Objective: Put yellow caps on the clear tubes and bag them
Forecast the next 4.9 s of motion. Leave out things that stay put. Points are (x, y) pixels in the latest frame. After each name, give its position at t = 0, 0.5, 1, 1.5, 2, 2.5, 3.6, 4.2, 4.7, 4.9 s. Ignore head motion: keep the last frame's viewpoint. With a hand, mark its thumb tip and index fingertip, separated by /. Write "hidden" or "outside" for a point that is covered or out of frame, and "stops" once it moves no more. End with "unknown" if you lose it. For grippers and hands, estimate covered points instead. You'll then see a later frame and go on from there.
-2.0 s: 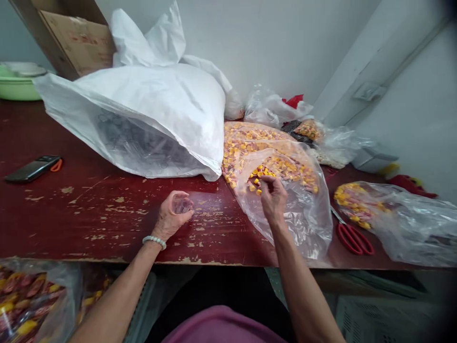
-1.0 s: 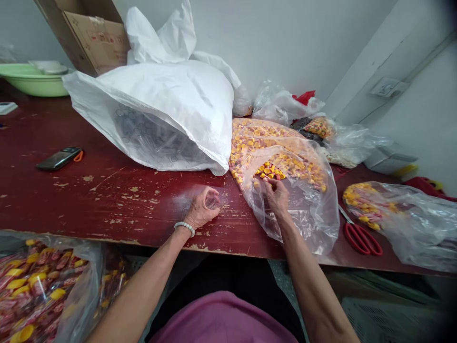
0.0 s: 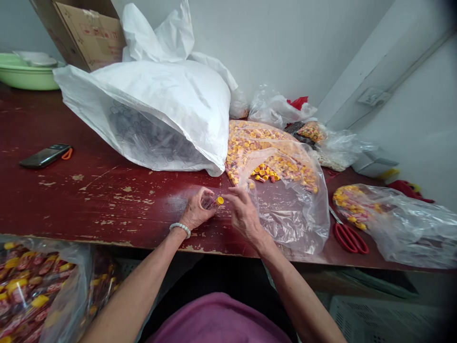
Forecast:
yellow cap with red insert: hidden hidden hidden hidden hidden (229, 184) (214, 193) stops
right hand: (239, 205)/(225, 195) (249, 184)/(247, 183) (227, 198)/(218, 195) (226, 210)/(210, 202) (256, 179)/(255, 176) (235, 181)/(231, 178) (262, 177)/(264, 176) (211, 190)/(207, 189) (228, 194)/(215, 188) (270, 175)/(266, 171)

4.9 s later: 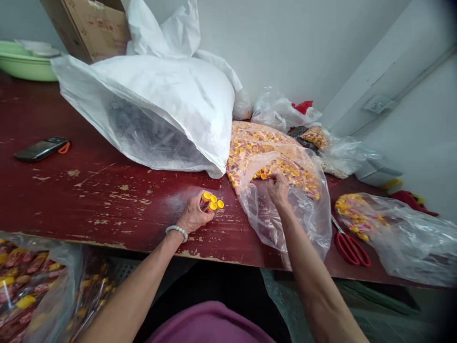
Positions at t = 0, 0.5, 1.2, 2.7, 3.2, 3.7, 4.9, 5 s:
left hand: (215, 210)/(212, 202) (214, 210)/(213, 202) (216, 208)/(212, 204) outside outside (134, 160)/(143, 148) (142, 177)/(144, 175) (135, 161)/(130, 155)
right hand: (272, 180)/(267, 176) (269, 174)/(271, 173) (206, 210)/(205, 202) (221, 219)/(221, 212) unknown

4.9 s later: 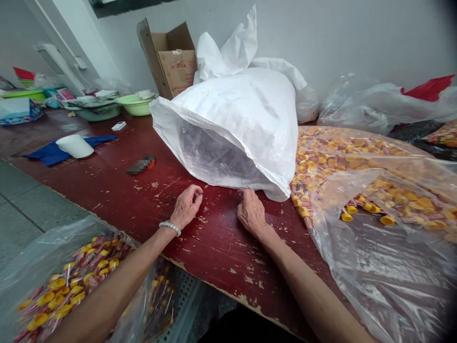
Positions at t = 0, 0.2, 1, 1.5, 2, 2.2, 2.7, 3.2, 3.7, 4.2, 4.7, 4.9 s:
second bunch of clear tubes: hidden hidden (206, 258) (230, 228) (234, 230) (235, 228) (239, 225) (235, 211) (246, 215) (248, 222) (250, 228) (251, 228)
left hand: (201, 196)/(202, 193) (196, 179)/(193, 173) (197, 193)/(189, 181) (189, 189)/(189, 186) (207, 210)/(207, 207) (201, 213)/(214, 209) (216, 213)/(231, 212) (226, 216)/(232, 212) (242, 216)/(242, 198) (251, 236)/(246, 201) (261, 242)/(255, 215) (263, 243)/(255, 211)
right hand: (243, 200)/(239, 193) (235, 184)/(234, 174) (208, 256)/(203, 245) (233, 215)/(238, 207) (234, 238)/(237, 226) (237, 235)/(239, 227) (244, 236)/(240, 224) (241, 218)/(238, 210) (244, 217)/(251, 207) (244, 231)/(260, 200) (239, 259)/(265, 205) (243, 239)/(266, 207)

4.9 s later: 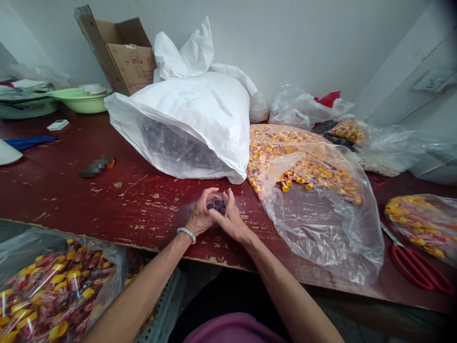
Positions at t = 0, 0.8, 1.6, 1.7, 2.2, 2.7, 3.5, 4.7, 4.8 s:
second bunch of clear tubes: (216, 205) (228, 202) (230, 207) (230, 206) (230, 206) (230, 205) (233, 207) (233, 210) (234, 211)
yellow cap with red insert: hidden hidden hidden (297, 183) (239, 210) (240, 209) (240, 212) stops
left hand: (225, 214)/(218, 191) (239, 213)/(234, 190) (239, 218)/(236, 195) (240, 217)/(236, 194) (241, 217)/(235, 194) (239, 216)/(235, 194) (242, 218)/(237, 194) (239, 219)/(237, 195) (238, 220)/(237, 195)
right hand: (209, 213)/(227, 189) (238, 196)/(237, 188) (289, 180)/(288, 179) (294, 183)/(293, 177) (257, 210)/(244, 199) (289, 188)/(284, 184) (248, 204)/(239, 193) (278, 192)/(279, 195) (288, 187)/(286, 187)

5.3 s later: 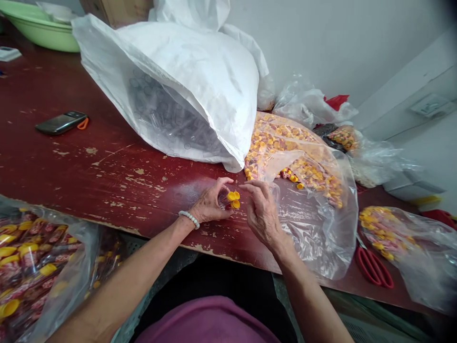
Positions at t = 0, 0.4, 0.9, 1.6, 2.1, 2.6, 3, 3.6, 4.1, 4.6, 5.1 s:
yellow cap with red insert: hidden hidden (294, 184) (232, 187) stops
yellow cap with red insert: hidden hidden hidden hidden hidden (257, 194) (241, 196) (223, 197) stops
right hand: (250, 201)/(235, 188) (271, 199)/(259, 187) (288, 184)/(289, 178) (230, 199)/(226, 193) (267, 184)/(263, 182) (266, 189)/(261, 184) (239, 199)/(231, 191) (238, 205)/(225, 191) (299, 189)/(299, 182) (283, 178)/(282, 172) (278, 190)/(277, 189)

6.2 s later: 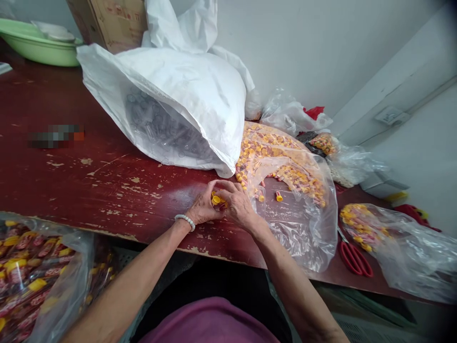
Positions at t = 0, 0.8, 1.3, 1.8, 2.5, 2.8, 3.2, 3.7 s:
second bunch of clear tubes: (218, 199) (221, 197) (220, 203) (127, 207) hidden hidden hidden hidden
left hand: (228, 211)/(224, 184) (226, 212)/(222, 187) (226, 213)/(224, 203) (143, 221)/(134, 189) outside (60, 196)/(57, 183) (159, 151)/(155, 134) (169, 128)/(146, 109)
right hand: (224, 203)/(213, 196) (216, 188)/(218, 170) (203, 179)/(211, 162) (229, 182)/(228, 175) (224, 190)/(223, 183) (223, 191)/(221, 186) stops

